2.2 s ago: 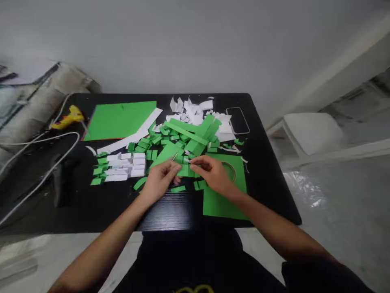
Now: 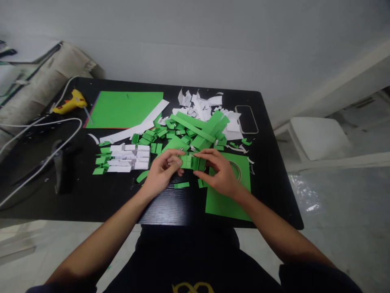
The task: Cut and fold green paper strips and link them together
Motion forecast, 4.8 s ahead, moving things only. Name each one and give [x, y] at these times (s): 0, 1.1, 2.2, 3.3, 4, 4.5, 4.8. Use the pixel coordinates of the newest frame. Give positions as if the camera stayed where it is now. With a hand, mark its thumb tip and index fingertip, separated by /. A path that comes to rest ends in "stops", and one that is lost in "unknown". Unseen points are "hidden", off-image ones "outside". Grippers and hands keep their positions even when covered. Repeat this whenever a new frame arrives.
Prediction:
roll of white tape: [233, 172] [233, 172] [233, 172] [233, 172] [228, 172] [227, 170] [221, 169]
small folded green paper piece: [156, 148] [156, 148] [156, 148] [156, 148] [157, 143] [178, 171] [179, 177]
left hand: [184, 160]/[185, 155] [144, 162]/[149, 156] [138, 160]/[141, 159] [173, 177]/[170, 182] [156, 147]/[157, 138] [177, 176]/[178, 172] [173, 175]/[176, 173]
right hand: [195, 171]/[193, 156] [194, 173]/[192, 170] [195, 171]/[194, 170] [199, 188]/[198, 181] [219, 181]/[215, 164] [220, 177]/[217, 156] [215, 177]/[212, 156]

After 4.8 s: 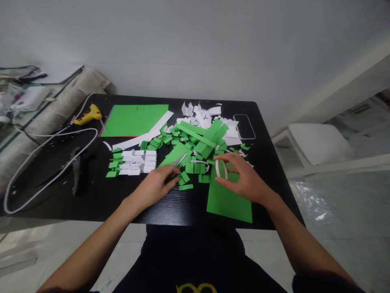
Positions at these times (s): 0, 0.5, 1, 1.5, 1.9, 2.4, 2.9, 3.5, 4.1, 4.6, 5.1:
black and green scissors: [177, 164] [170, 168] [170, 168] [163, 169] [168, 178] [172, 181] [175, 183] [175, 182] [167, 173] [163, 171] [166, 168]
roll of white tape: [221, 169] [217, 174] [215, 172] [211, 178] [207, 177] [204, 182] [205, 180] [206, 179] [214, 182] [229, 179] [230, 180]
left hand: [178, 177]/[180, 176] [160, 182]/[156, 180] [160, 183]/[155, 180] [167, 195]/[153, 188] [163, 193]/[152, 197] [158, 193]/[153, 196] [156, 194]/[154, 197] [155, 194]/[153, 197] [155, 186]/[150, 190] [155, 185]/[149, 188] [185, 181]/[185, 183]
right hand: [217, 178]/[213, 159] [216, 173]/[209, 161] [214, 173]/[208, 161] [213, 171]/[205, 161] [209, 187]/[203, 161] [202, 193]/[196, 163] [205, 194]/[198, 163] [206, 192]/[198, 161] [216, 199]/[209, 164] [216, 188]/[212, 165] [196, 190]/[185, 170]

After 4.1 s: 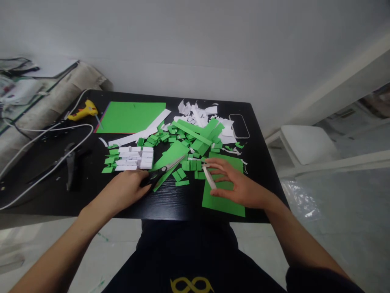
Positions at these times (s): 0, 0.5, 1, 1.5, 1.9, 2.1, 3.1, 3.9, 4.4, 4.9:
roll of white tape: [210, 178] [224, 176] stops
small folded green paper piece: [179, 174] [179, 174] [178, 174] [177, 175] [177, 176] [177, 173] [185, 174] [185, 180] [184, 180] [186, 176]
short piece of white tape: hidden hidden [180, 171] [163, 172] [153, 167] [155, 162] [175, 166] [184, 175] [183, 175] [185, 171]
left hand: [152, 182]/[147, 186] [151, 181]/[145, 184] [181, 176]/[181, 179] [164, 177]/[164, 183] [160, 173]/[159, 174] [165, 173]/[159, 168] [172, 172]/[172, 176] [180, 177]/[179, 183] [178, 178]/[177, 183] [174, 172]/[164, 179]
right hand: [211, 193]/[204, 160] [211, 184]/[208, 161] [192, 183]/[181, 166] [180, 180]/[174, 172] [183, 179]/[174, 172] [182, 174]/[174, 168] [185, 174]/[190, 172] [182, 178]/[183, 174] [181, 179]/[182, 175] [188, 172]/[187, 172]

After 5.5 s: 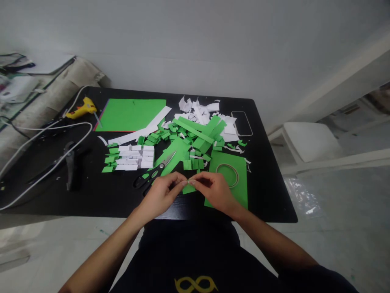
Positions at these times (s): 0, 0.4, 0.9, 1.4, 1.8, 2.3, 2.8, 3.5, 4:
black and green scissors: [160, 167] [160, 167] [159, 167] [160, 168] [169, 170] [174, 181] [177, 184] [177, 179] [166, 168]
roll of white tape: [227, 176] [226, 175] [224, 172] [215, 171] [212, 172] [209, 176] [210, 179] [209, 179] [208, 183]
small folded green paper piece: [189, 186] [179, 181] stops
short piece of white tape: [188, 181] [181, 177] stops
left hand: [187, 182]/[187, 187] [176, 177]/[180, 176] [154, 182]/[150, 184] [152, 182]/[146, 182] [157, 188]/[154, 184] [171, 198]/[159, 192] [172, 197]/[162, 195] [167, 190]/[161, 186] [163, 182]/[155, 176]
right hand: [188, 182]/[187, 182] [211, 172]/[207, 161] [220, 181]/[213, 159] [215, 175]/[208, 155] [207, 189]/[203, 156] [206, 195]/[199, 160] [206, 191]/[198, 163] [204, 186]/[201, 164] [203, 190]/[198, 172]

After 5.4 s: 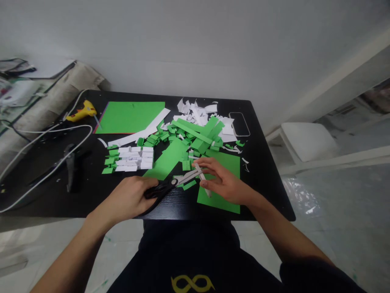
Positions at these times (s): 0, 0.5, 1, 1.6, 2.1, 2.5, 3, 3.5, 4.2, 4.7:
black and green scissors: [173, 182] [160, 171] [161, 168] [154, 173] stops
roll of white tape: [204, 181] [214, 173] [226, 172] [231, 172] stops
small folded green paper piece: [179, 180] [179, 180] [179, 180] [179, 180] [176, 182] [178, 178] [198, 154] [201, 156] stops
short piece of white tape: hidden hidden [216, 160] [181, 169] [160, 171] [160, 161] [195, 141] [201, 154] stops
left hand: [155, 194]/[150, 199] [155, 185]/[146, 190] [154, 182]/[149, 182] [180, 174]/[179, 180] [157, 176]/[158, 182] [158, 166]/[158, 172] [193, 145]/[191, 149] [197, 157]/[196, 161] stops
right hand: [201, 183]/[194, 163] [211, 183]/[208, 163] [218, 168]/[215, 159] [188, 185]/[181, 169] [181, 185]/[167, 179] [179, 184]/[173, 186] [200, 153]/[204, 151] [201, 154]/[203, 150] [200, 156]/[201, 153] [200, 157]/[201, 153]

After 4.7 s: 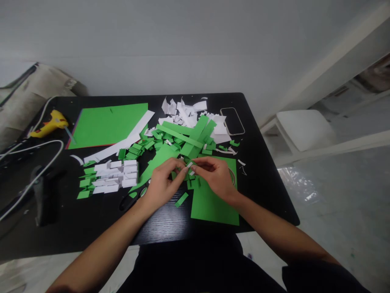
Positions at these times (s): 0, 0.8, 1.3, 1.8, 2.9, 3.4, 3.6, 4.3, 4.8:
right hand: [190, 167]/[191, 162] [190, 167]/[191, 166] [189, 166]/[191, 165] [192, 163]/[194, 162] [194, 166]/[190, 165] [193, 169]/[187, 167] stops

